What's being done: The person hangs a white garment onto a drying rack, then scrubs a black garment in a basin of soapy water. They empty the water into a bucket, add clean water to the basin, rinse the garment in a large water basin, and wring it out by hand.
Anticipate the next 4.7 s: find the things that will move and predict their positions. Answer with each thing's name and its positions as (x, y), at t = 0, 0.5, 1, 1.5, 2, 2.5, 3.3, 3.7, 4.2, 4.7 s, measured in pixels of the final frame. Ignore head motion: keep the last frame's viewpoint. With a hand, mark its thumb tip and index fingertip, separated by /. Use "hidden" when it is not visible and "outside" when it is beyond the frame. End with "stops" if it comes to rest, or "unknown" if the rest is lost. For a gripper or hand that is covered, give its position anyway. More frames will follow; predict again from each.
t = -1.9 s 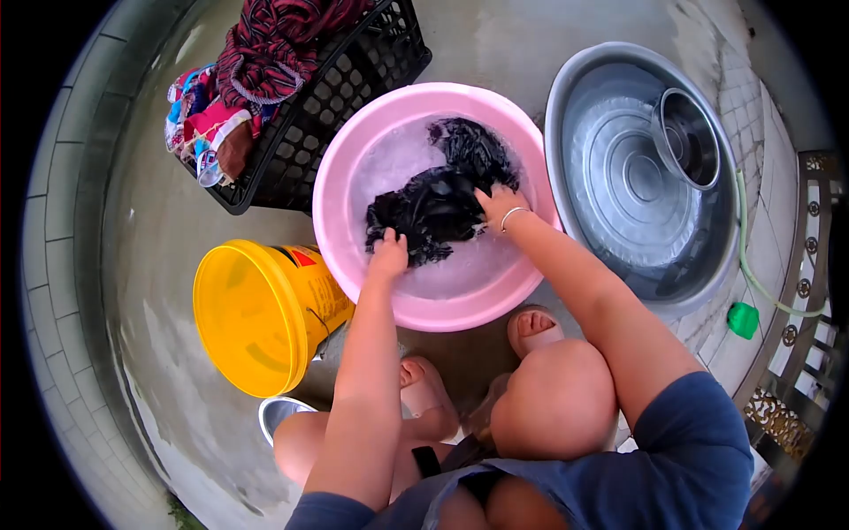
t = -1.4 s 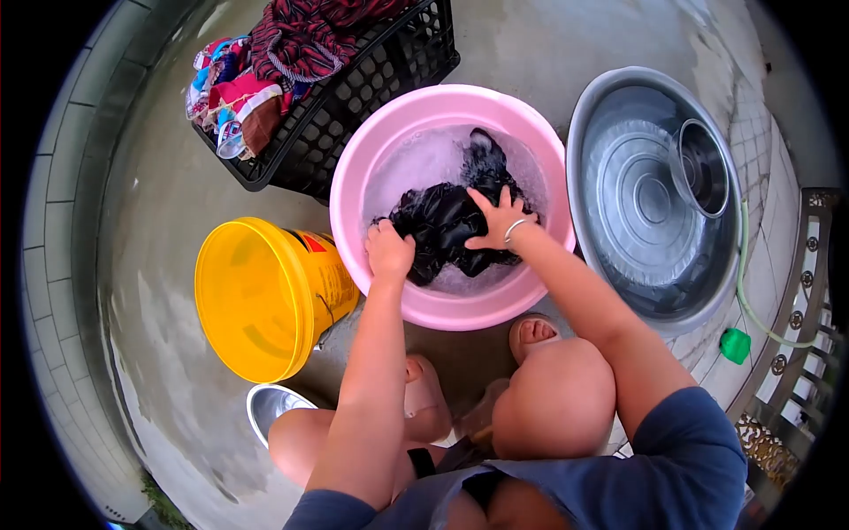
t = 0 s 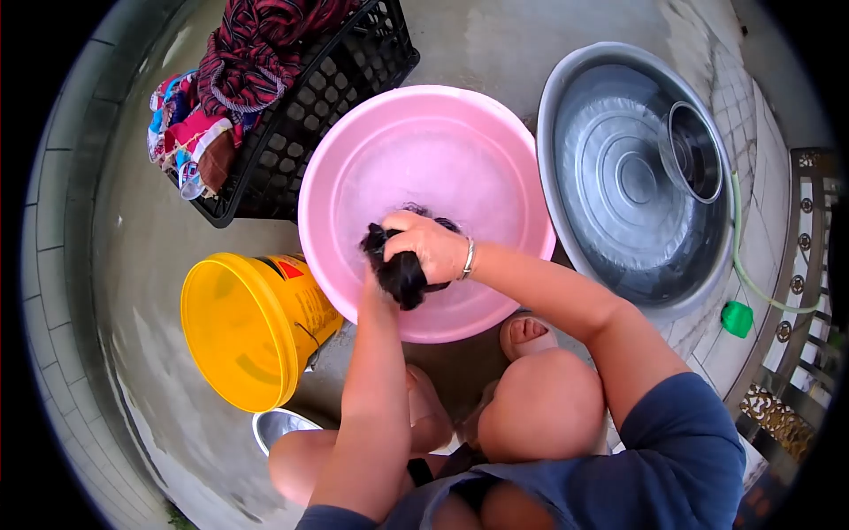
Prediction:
black garment: (405, 261) (400, 243) (405, 243) (428, 250) (428, 240) (408, 237) (419, 190) (416, 203) (262, 107) (367, 173)
left hand: (380, 232)/(401, 228) (350, 214)/(354, 212) (273, 208)/(283, 224) (363, 214)/(335, 190) (351, 238)/(356, 233) (296, 213)/(297, 206) (438, 250)/(431, 225) (436, 247)/(436, 229) (418, 246)/(390, 187) unknown
right hand: (403, 273)/(393, 260) (422, 241)/(430, 227) (500, 270)/(508, 252) (535, 275)/(548, 265) (519, 214)/(538, 214) (498, 163)/(494, 162) (450, 231)/(438, 211) (452, 274)/(431, 235) unknown

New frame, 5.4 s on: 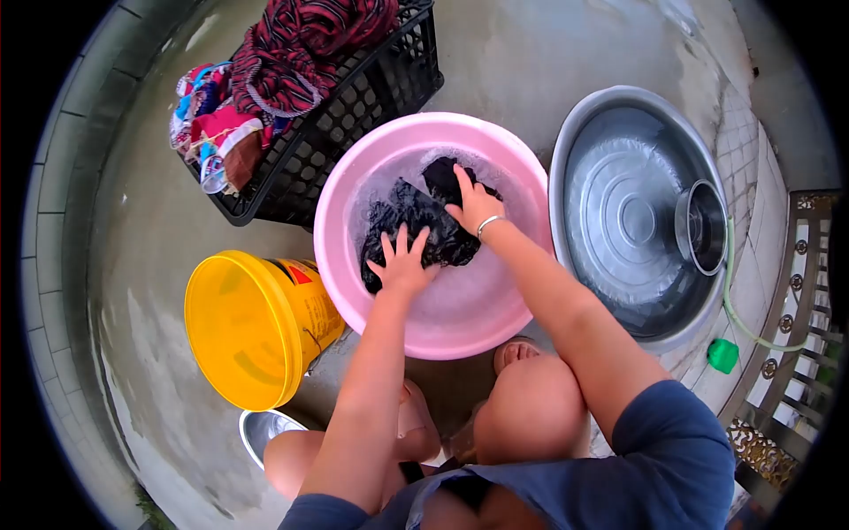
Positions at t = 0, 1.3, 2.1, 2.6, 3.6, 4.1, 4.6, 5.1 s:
black garment: (422, 223) (436, 250) (371, 103) (402, 181) (425, 239) (433, 239) (440, 238) (446, 238)
left hand: (429, 275)/(421, 230) (437, 216)/(410, 216) unknown
right hand: (455, 207)/(461, 167) (458, 236)/(452, 202) unknown

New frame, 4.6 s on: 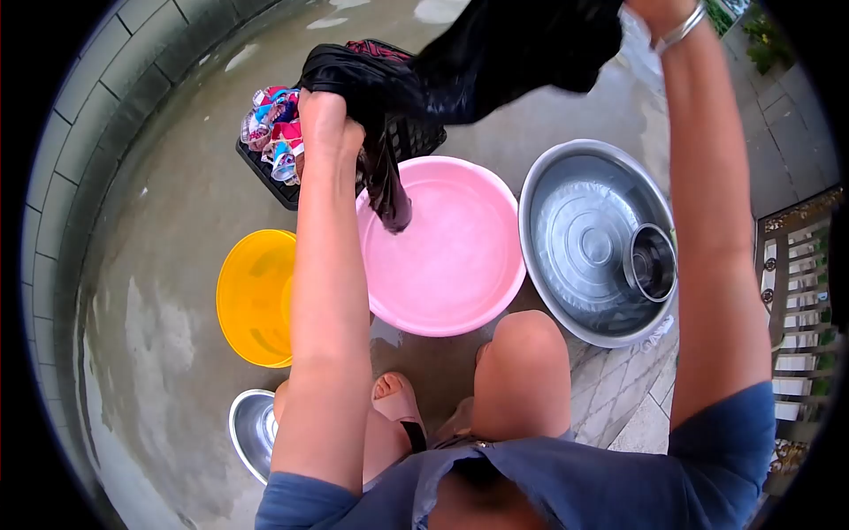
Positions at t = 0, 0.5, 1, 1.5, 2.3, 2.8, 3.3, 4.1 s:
black garment: (441, 235) (444, 239) (429, 250) (418, 250) (429, 258) (423, 270) (381, 348) (352, 360)
pink plastic basin: (438, 246) (438, 246) (438, 246) (438, 246) (438, 246) (438, 246) (434, 251) (424, 267)

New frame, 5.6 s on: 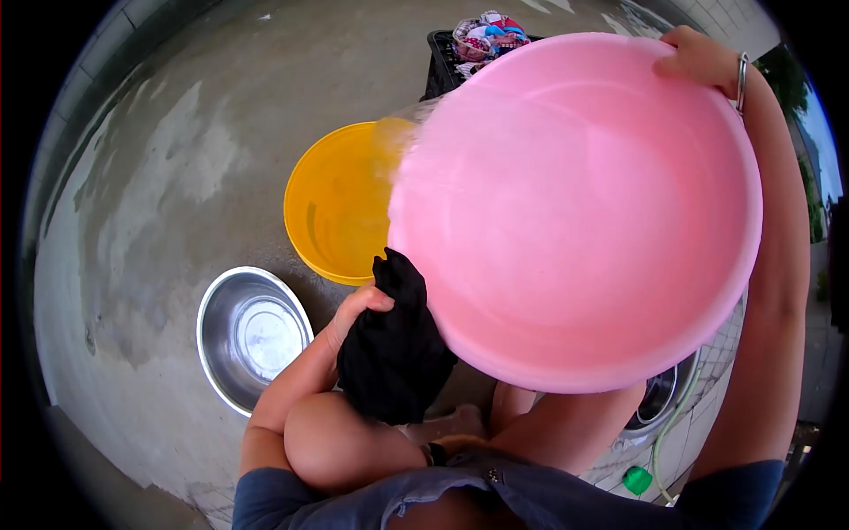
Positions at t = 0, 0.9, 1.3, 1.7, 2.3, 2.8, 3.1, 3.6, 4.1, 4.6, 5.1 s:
black garment: (395, 347) (426, 336) (438, 331) (455, 340) (495, 356) (460, 311) (494, 269) (518, 272) stops
pink plastic basin: (574, 212) (588, 182) (594, 166) (647, 227) (635, 243) (558, 253) (518, 256) stops
small steel pot: (655, 395) (655, 395) (655, 395) (655, 395) (655, 395) (655, 395) (655, 395) (647, 376) (641, 372) (632, 336) (645, 306)

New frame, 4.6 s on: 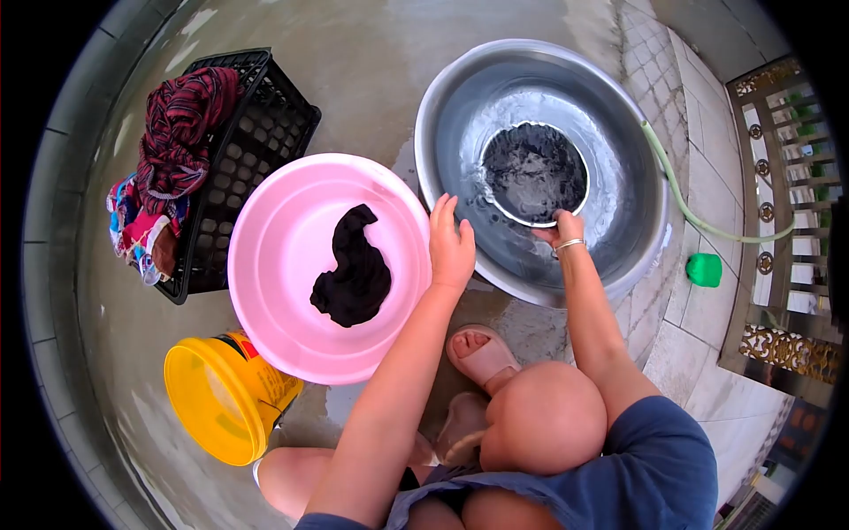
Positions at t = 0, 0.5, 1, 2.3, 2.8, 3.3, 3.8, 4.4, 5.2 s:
small steel pot: (535, 174) (416, 195) (298, 276) (550, 164) (479, 186) (336, 224) (299, 254) (510, 158) (498, 189)
left hand: (464, 223)/(454, 199) (376, 191)/(385, 169) (289, 288)/(299, 273) (480, 221)/(471, 210) (476, 201)/(444, 193) (392, 251)/(359, 232) (382, 256)/(374, 245) (530, 216)/(533, 211) (501, 220)/(507, 221)
right hand: (556, 211)/(561, 200) (511, 218)/(501, 211) (393, 261)/(393, 225) (585, 203)/(607, 175) (528, 225)/(522, 222) (457, 232)/(453, 209) (392, 249)/(391, 189) (578, 199)/(602, 155) (527, 226)/(525, 220)

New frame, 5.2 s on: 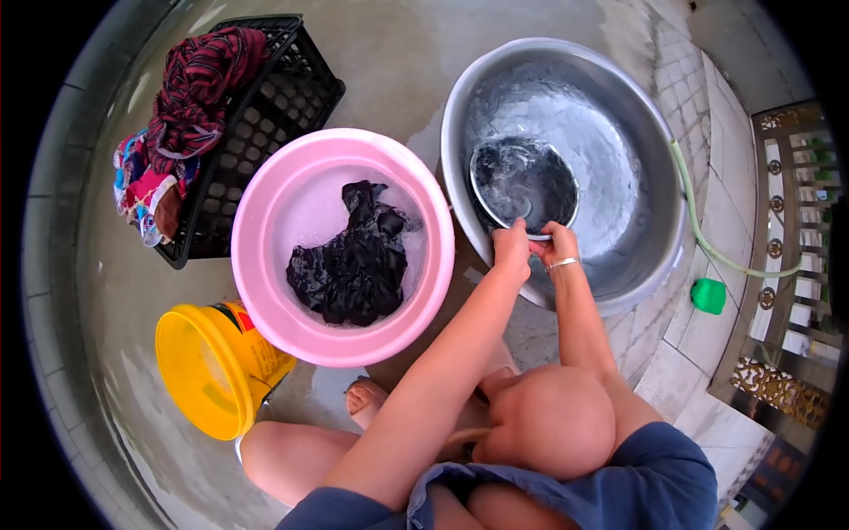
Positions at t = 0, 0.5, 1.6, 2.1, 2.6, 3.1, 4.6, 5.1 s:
black garment: (353, 262) (353, 262) (331, 273) (349, 273) (333, 277) (327, 262) (329, 252) (349, 255)
small steel pot: (524, 187) (485, 172) (254, 204) (534, 161) (468, 183) stops
left hand: (521, 219)/(526, 221) (454, 203)/(439, 180) (383, 238)/(359, 209) (370, 303)/(380, 285) (333, 280)/(352, 297) (287, 262)/(308, 255) (320, 262)/(344, 260) (349, 272)/(339, 258)
right hand: (545, 228)/(543, 222) (546, 222)/(541, 205) (435, 191)/(408, 161) (579, 181)/(603, 161) (363, 274)/(366, 254) (340, 231)/(350, 224) (340, 264)/(347, 251) (360, 229)/(373, 208)

